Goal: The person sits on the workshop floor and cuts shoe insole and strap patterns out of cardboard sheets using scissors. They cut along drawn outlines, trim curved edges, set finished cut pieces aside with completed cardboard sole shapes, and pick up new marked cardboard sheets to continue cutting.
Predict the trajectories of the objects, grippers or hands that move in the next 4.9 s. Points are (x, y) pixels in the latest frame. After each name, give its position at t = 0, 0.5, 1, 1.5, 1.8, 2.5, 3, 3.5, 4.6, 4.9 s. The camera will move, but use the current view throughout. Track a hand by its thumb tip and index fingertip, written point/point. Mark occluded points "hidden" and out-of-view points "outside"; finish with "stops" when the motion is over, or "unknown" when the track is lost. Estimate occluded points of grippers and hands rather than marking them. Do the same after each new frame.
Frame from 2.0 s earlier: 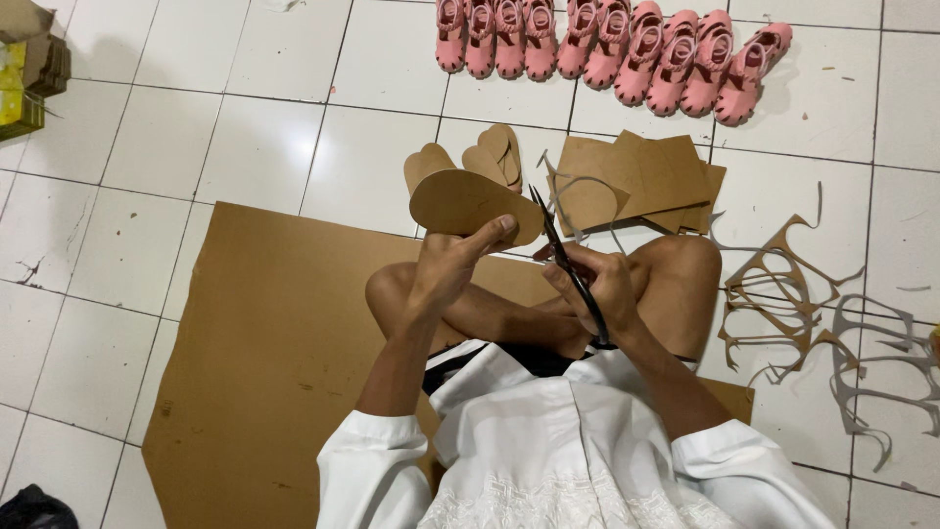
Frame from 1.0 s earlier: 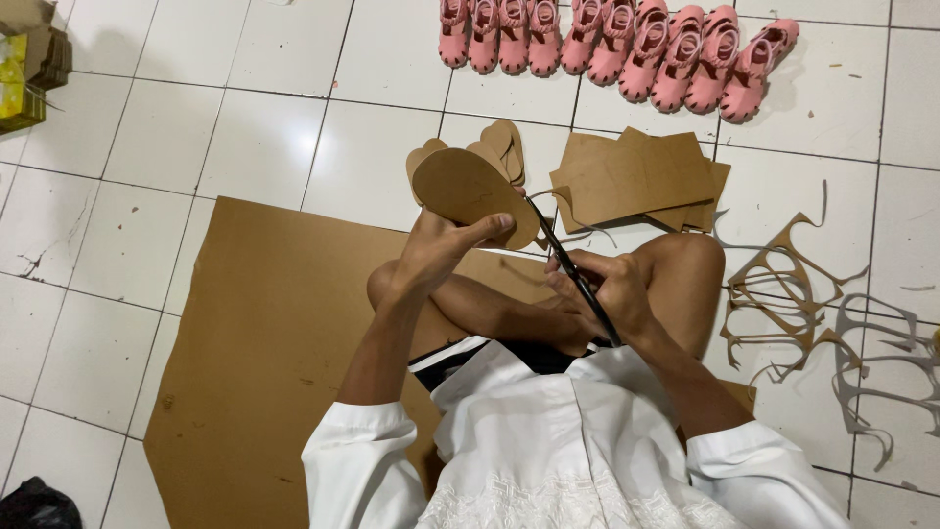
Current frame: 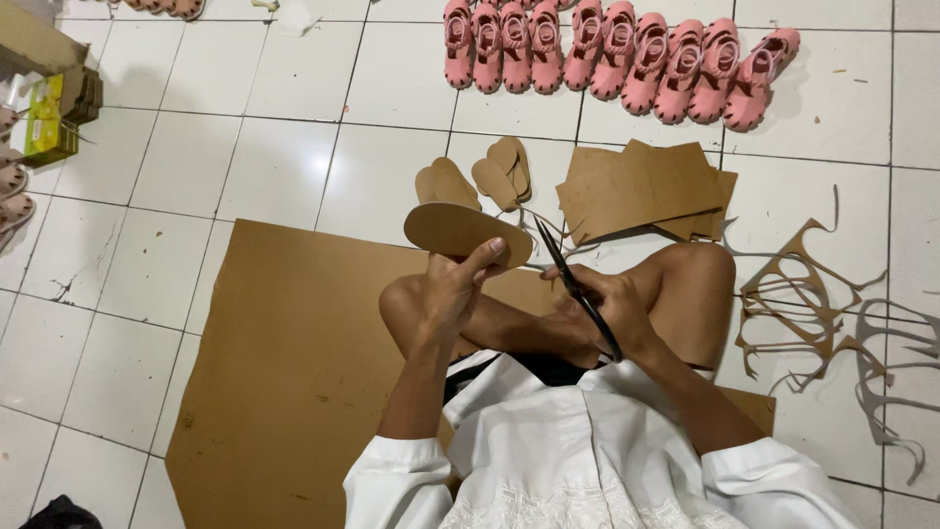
black scissors: (573, 285) (570, 291) (577, 301) (593, 270) (592, 272) (601, 267) (601, 262) (641, 291) (613, 321) (647, 317)
cardboard insole with grey back: (467, 235) (474, 236) (470, 235) (484, 270) (515, 299) (525, 273) (520, 237) (504, 163) (522, 171) (522, 171)
cardboard sheet with traced outlines: (643, 191) (643, 191) (643, 191) (643, 191) (643, 191) (643, 191) (643, 191) (643, 191) (643, 191) (624, 201)
left hand: (495, 243)/(491, 233) (504, 246)/(502, 233) (500, 249)/(497, 231) (504, 255)/(498, 246) (537, 288)/(532, 288) (525, 272)/(517, 255) (506, 264)/(478, 228) (500, 163)/(464, 131) (732, 330)/(738, 274) (588, 229)/(549, 223)
right hand: (555, 296)/(552, 278) (550, 307)/(548, 287) (558, 310)/(563, 301) (571, 276)/(562, 269) (547, 300)/(551, 268) (559, 272)/(575, 234) (557, 278)/(569, 245) (609, 297)/(612, 283) (588, 313)/(590, 311) (623, 305)/(621, 305)

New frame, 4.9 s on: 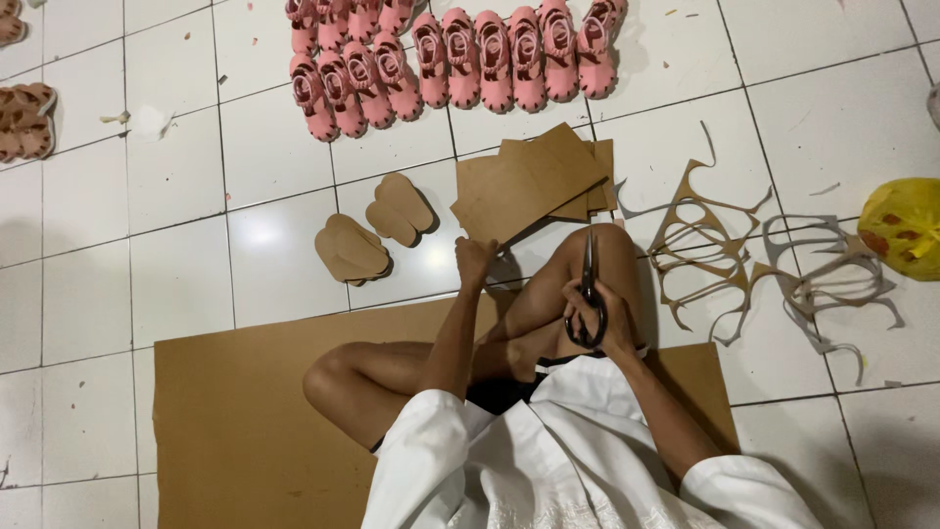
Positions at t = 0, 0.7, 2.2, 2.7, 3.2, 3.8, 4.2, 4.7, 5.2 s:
black scissors: (587, 288) (577, 266) (593, 208) (603, 205) (603, 209) (600, 224) (597, 231) (591, 232) (590, 227)
cardboard sheet with traced outlines: (529, 187) (512, 186) (503, 260) (514, 267) (510, 272) (519, 292) (515, 287) stops
left hand: (508, 222)/(472, 228) (523, 274)/(509, 250) (446, 270)/(435, 265) (461, 282)/(450, 270) (457, 286)/(445, 273) (466, 305)/(465, 292) (461, 295)/(456, 283) (458, 296)/(452, 284) (456, 299)/(447, 285)
right hand: (561, 285)/(562, 284) (540, 270)/(550, 250) (572, 195)/(562, 192) (587, 190)/(573, 190) (588, 201)/(574, 198) (590, 207)/(574, 217) (589, 211)/(569, 223) (580, 212)/(564, 220) (571, 220)/(563, 220)

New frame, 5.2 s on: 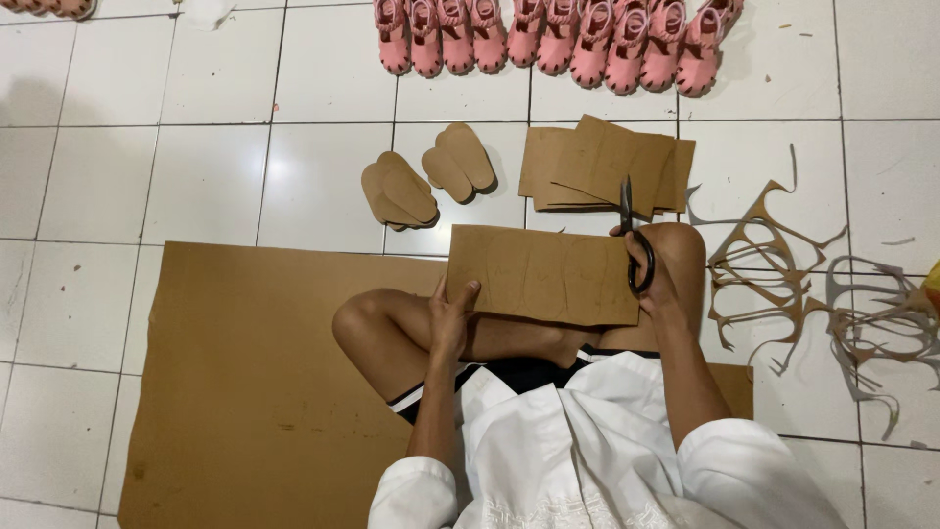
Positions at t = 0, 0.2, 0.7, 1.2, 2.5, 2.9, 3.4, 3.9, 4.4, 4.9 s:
black scissors: (632, 235) (628, 236) (651, 222) (618, 265) (527, 298) (526, 297) (532, 302) (534, 299) (535, 298) (548, 293)
cardboard sheet with traced outlines: (543, 275) (543, 272) (540, 264) (561, 193) (500, 184) (509, 184) (513, 189) (511, 195) (521, 195) (533, 189)
left hand: (478, 276)/(469, 261) (478, 274)/(469, 257) (462, 257)/(450, 250) (516, 267)/(504, 236) (445, 232)/(434, 204) (450, 240)/(443, 214) (454, 242)/(450, 219) (461, 247)/(454, 221) (466, 250)/(458, 219) (478, 255)/(472, 232)
right hand: (615, 224)/(604, 223) (593, 251)/(605, 225) (615, 228)/(627, 216) (572, 266)/(595, 250) (509, 306)/(509, 273) (514, 305)/(508, 298) (514, 308)/(516, 301) (519, 306)/(522, 302) (520, 305)/(524, 298) (533, 303)/(541, 313)

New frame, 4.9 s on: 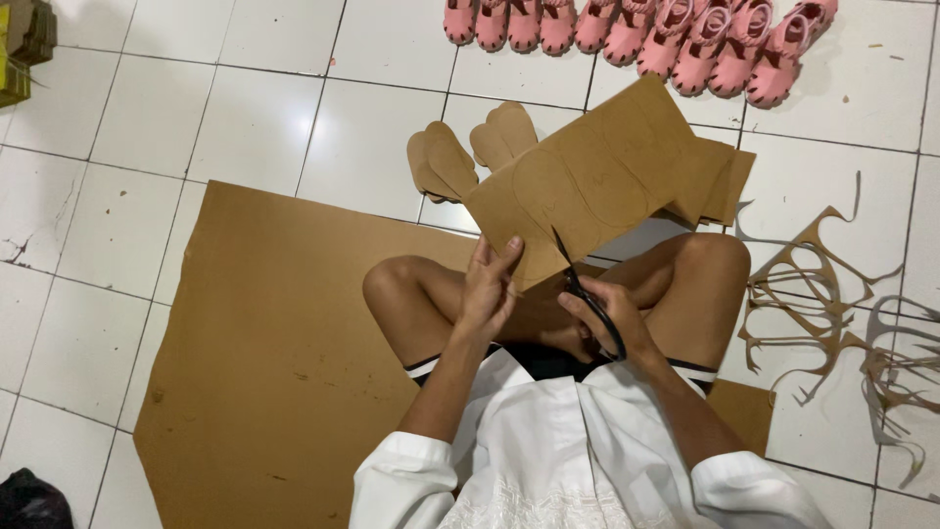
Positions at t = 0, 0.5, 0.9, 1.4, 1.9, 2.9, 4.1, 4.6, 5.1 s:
black scissors: (580, 289) (637, 298) (591, 298) (590, 303) (581, 303) (571, 295) (570, 294) (567, 291) (576, 294)
cardboard sheet with traced outlines: (583, 182) (635, 185) (605, 194) (606, 200) (599, 201) (604, 200) (604, 201) (595, 202) (612, 215)
left hand: (516, 241)/(513, 217) (570, 248)/(566, 228) (541, 238)/(536, 216) (539, 243)/(536, 216) (527, 232)/(528, 215) (523, 232)/(522, 215) (521, 230)/(523, 211) (514, 221)/(518, 203) (522, 227)/(524, 211)
right hand: (563, 297)/(569, 308) (621, 304)/(616, 309) (571, 303)/(583, 312) (570, 307)/(579, 315) (567, 312)/(564, 295) (552, 300)/(560, 301) (556, 299)/(556, 288) (556, 301)/(556, 289) (565, 302)/(560, 282)

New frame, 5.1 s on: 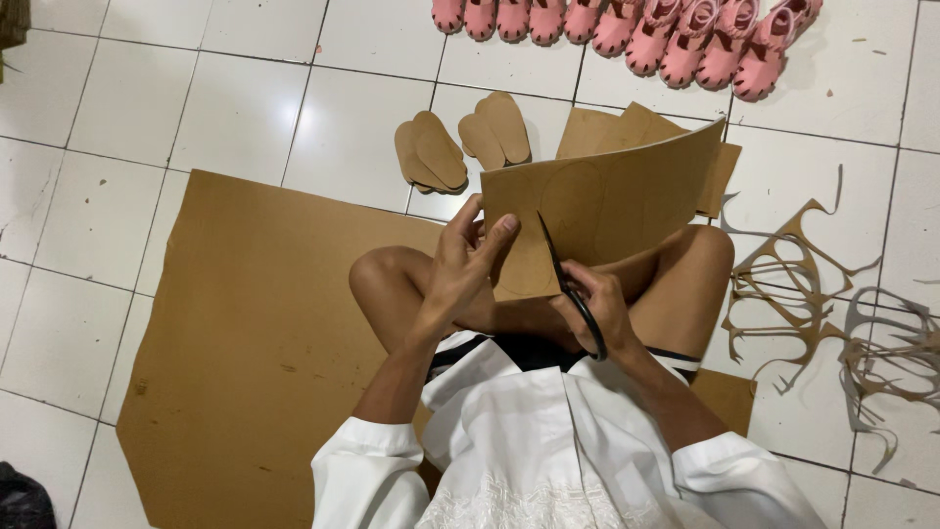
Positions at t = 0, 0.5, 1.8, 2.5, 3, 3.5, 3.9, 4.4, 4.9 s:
black scissors: (566, 287) (571, 287) (586, 308) (581, 295) (576, 278) stops
cardboard sheet with traced outlines: (602, 207) (598, 212) (596, 219) (596, 228) (594, 234) (596, 245) (552, 277) (544, 280) (530, 287)
left hand: (512, 219)/(514, 203) (520, 223)/(521, 207) (528, 227)/(530, 214) (533, 227)/(535, 214) (539, 235)/(543, 224) (538, 239)/(543, 227) (541, 249)/(542, 241) (541, 249)/(546, 240) (542, 250)/(534, 252)
right hand: (555, 295)/(550, 275) (564, 303)/(563, 289) (567, 297)/(559, 281) (550, 285)/(551, 280) (550, 281)/(552, 264) (557, 280)/(563, 282) (558, 283)/(553, 270) (559, 285)/(556, 272) (558, 289)/(564, 283)

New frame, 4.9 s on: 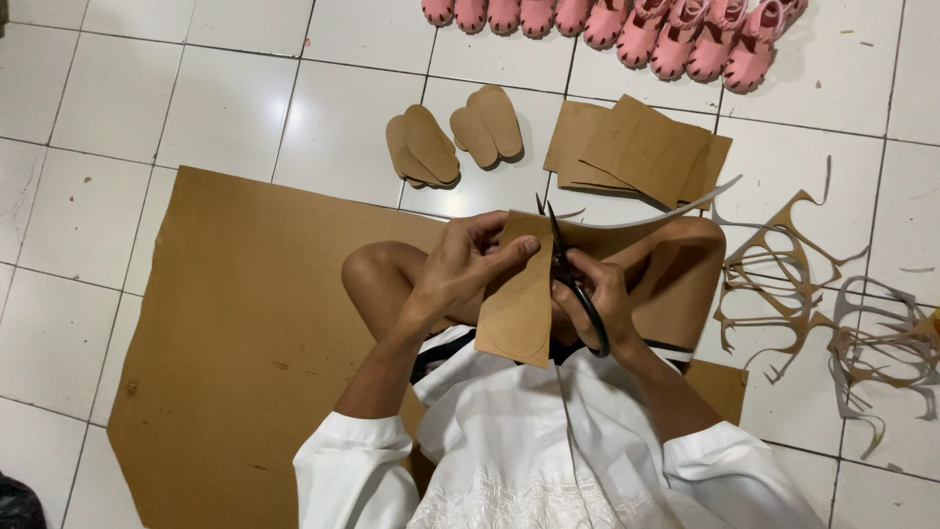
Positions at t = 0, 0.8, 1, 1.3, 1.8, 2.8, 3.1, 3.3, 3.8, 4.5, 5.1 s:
black scissors: (564, 272) (564, 279) (556, 244) (532, 223) (541, 230) (542, 232) (540, 233) (542, 235) (548, 242) (541, 234) (544, 246)
cardboard sheet with traced outlines: (523, 282) (494, 285) (486, 228) (464, 209) (464, 228) (462, 216) (460, 218) (460, 218) (460, 206) (459, 190) (455, 182)
left hand: (534, 245)/(526, 247) (514, 242)/(517, 234) (493, 206)/(484, 161) (493, 196)/(467, 162) (495, 213)/(477, 175) (497, 204)/(484, 172) (497, 207)/(487, 172) (499, 209)/(488, 175) (500, 206)/(494, 173) (497, 211)/(494, 201) (497, 212)/(496, 204)
right hand: (551, 284)/(556, 278) (551, 289)/(557, 279) (537, 246)/(544, 247) (512, 225)/(520, 229) (521, 235)/(525, 235) (518, 234)/(525, 238) (519, 236)/(522, 236) (523, 239)/(528, 244) (529, 247)/(534, 254) (521, 239)/(525, 235) (526, 254)/(530, 256)

